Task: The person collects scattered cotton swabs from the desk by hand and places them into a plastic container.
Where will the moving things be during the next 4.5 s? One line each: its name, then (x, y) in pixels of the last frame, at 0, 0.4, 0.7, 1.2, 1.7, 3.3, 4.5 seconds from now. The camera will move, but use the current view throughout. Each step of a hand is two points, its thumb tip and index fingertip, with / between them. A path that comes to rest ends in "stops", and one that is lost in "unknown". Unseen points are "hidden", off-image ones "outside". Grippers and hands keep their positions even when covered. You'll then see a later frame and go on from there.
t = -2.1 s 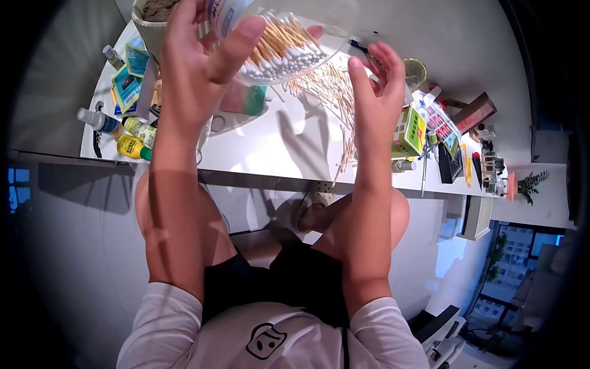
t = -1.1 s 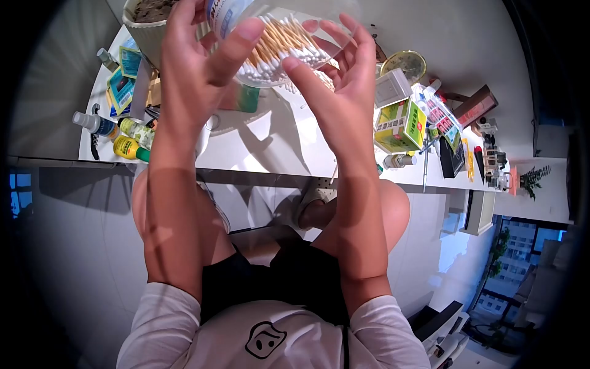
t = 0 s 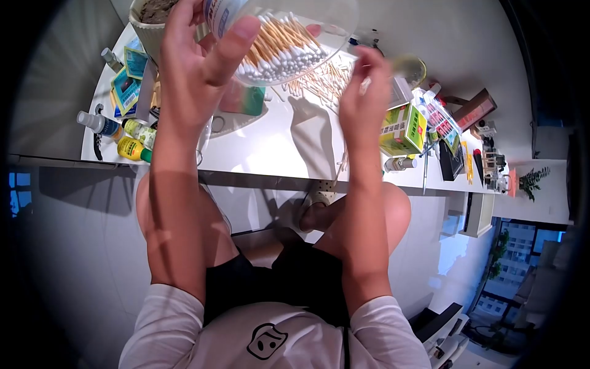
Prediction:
clear plastic cotton swab container: (281, 32) (283, 33) (285, 32) (301, 38) (300, 38) hidden (290, 35)
wooden cotton swab: hidden (296, 51) (266, 49) hidden hidden hidden hidden
left hand: (243, 16)/outside (240, 15)/outside (239, 18)/outside (263, 32)/outside (258, 32)/outside unknown
right hand: (355, 67)/(354, 57) (332, 79)/(344, 61) (282, 88)/(293, 66) (285, 90)/(298, 62) (282, 88)/(281, 72) (314, 93)/(320, 91) (341, 81)/(348, 68)

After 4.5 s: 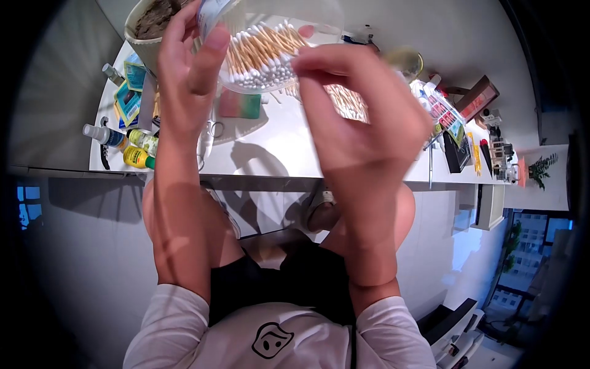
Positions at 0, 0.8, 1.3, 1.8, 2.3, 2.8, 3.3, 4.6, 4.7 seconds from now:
clear plastic cotton swab container: (270, 39) (275, 40) (260, 40) (260, 38) (264, 38) (328, 61) (367, 86) (346, 65) (345, 65)
wooden cotton swab: hidden (337, 170) (337, 170) (337, 170) (338, 132) (336, 61) hidden hidden hidden
left hand: (206, 31)/(208, 5) (221, 33)/(219, 4) (206, 27)/(204, 2) (203, 23)/(204, 1) (206, 26)/(207, 2) (305, 64)/(277, 21) (352, 104)/(322, 45) (320, 56)/(296, 19) (318, 56)/(295, 19)
right hand: (315, 76)/(318, 63) (373, 62)/(355, 50) (317, 105)/(313, 98) (361, 164)/(354, 152) (333, 181)/(322, 168) (357, 94)/(359, 77) (355, 115)/(360, 107) (367, 133)/(366, 125) (379, 125)/(377, 115)

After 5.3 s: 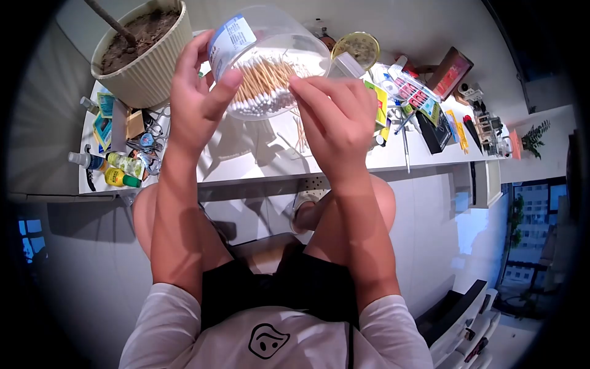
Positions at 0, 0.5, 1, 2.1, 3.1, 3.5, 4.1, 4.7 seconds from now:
clear plastic cotton swab container: (269, 62) (257, 59) (264, 63) (268, 69) (268, 71) (268, 72) (267, 73) (251, 66)
left hand: (239, 71)/(220, 33) (229, 69)/(208, 32) (235, 74)/(214, 32) (234, 75)/(217, 35) (228, 77)/(212, 34) (227, 79)/(213, 34) (226, 78)/(212, 34) (201, 68)/(193, 32)
right hand: (301, 97)/(298, 86) (322, 97)/(319, 88) (301, 97)/(322, 73) (300, 94)/(321, 74) (288, 98)/(318, 73) (304, 95)/(320, 75) (293, 97)/(318, 74) (299, 117)/(300, 114)

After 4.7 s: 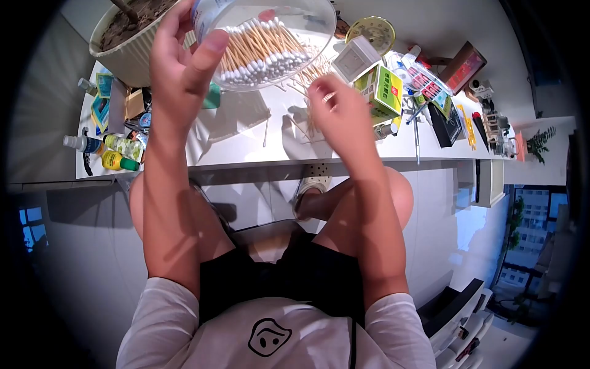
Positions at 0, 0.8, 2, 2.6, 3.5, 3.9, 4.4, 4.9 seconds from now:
clear plastic cotton swab container: (265, 38) (250, 27) (263, 32) (266, 35) (254, 32) stops
wooden cotton swab: (266, 132) (337, 49) (278, 34) (280, 35) hidden hidden hidden hidden
wooden cotton swab: (300, 129) (300, 129) (300, 129) (300, 129) (295, 124) (284, 83) (381, 67) (304, 85)
left hand: (209, 35)/(201, 2) (196, 31)/outside (215, 47)/outside (221, 47)/outside (199, 39)/(184, 0) (201, 38)/outside (205, 41)/(188, 0) (208, 43)/(190, 1)
right hand: (313, 98)/(313, 95) (357, 79)/(356, 72) (310, 74)/(310, 58) (310, 73)/(307, 54) (306, 121)/(310, 124) (300, 90)/(301, 91) (377, 76)/(379, 58) (312, 99)/(329, 93)

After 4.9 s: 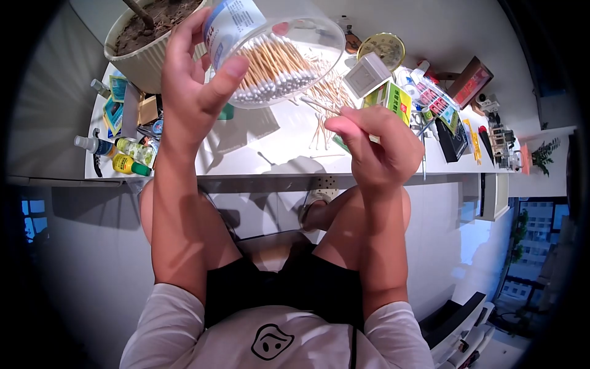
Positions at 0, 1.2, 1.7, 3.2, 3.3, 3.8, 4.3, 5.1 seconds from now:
wooden cotton swab: (321, 106) (300, 60) hidden hidden hidden hidden hidden hidden
wooden cotton swab: hidden hidden hidden hidden hidden hidden (316, 137) (355, 96)
left hand: (230, 60)/(210, 13) (246, 72)/(218, 16) (220, 58)/(201, 13) (235, 57)/(212, 12) (240, 60)/(217, 13) (240, 66)/(217, 13) (212, 48)/(196, 13) (221, 53)/(204, 12)
right hand: (327, 119)/(344, 114) (320, 90)/(315, 77) (340, 119)/(335, 113) (335, 86)/(336, 73) (333, 82)/(333, 71) (336, 90)/(327, 71) (329, 128)/(321, 127) (373, 102)/(381, 89)

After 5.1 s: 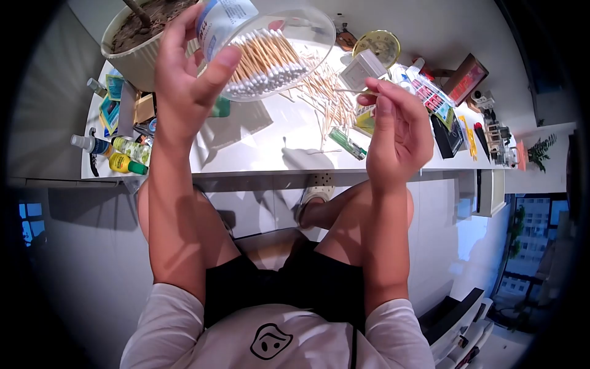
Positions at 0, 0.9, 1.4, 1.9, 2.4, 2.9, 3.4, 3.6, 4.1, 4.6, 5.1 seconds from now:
clear plastic cotton swab container: (266, 45) (284, 55) (276, 52) (269, 49) (269, 49) (283, 55) (294, 61) (291, 60) (284, 57) (277, 55) (277, 54)
wooden cotton swab: (351, 90) (305, 52) hidden hidden hidden hidden hidden hidden hidden hidden hidden
wooden cotton swab: hidden hidden hidden hidden hidden (337, 95) (316, 65) (314, 64) (309, 68) hidden hidden
wooden cotton swab: (325, 152) (325, 152) (325, 152) (325, 152) (325, 152) (325, 152) (325, 152) (325, 152) (325, 152) (325, 152) (302, 102)
left hand: (219, 49)/(202, 9) (248, 66)/(219, 12) (237, 62)/(214, 9) (223, 49)/(204, 11) (226, 50)/(208, 9) (239, 64)/(216, 11) (251, 75)/(228, 15) unknown
right hand: (369, 96)/(378, 84) (322, 79)/(323, 70) (368, 96)/(360, 75) (341, 136)/(332, 136) (312, 125)/(309, 120) (352, 97)/(366, 90) (328, 90)/(329, 80) (328, 90)/(330, 84) (319, 91)/(320, 82) (324, 126)/(323, 119) (315, 111)/(315, 108)

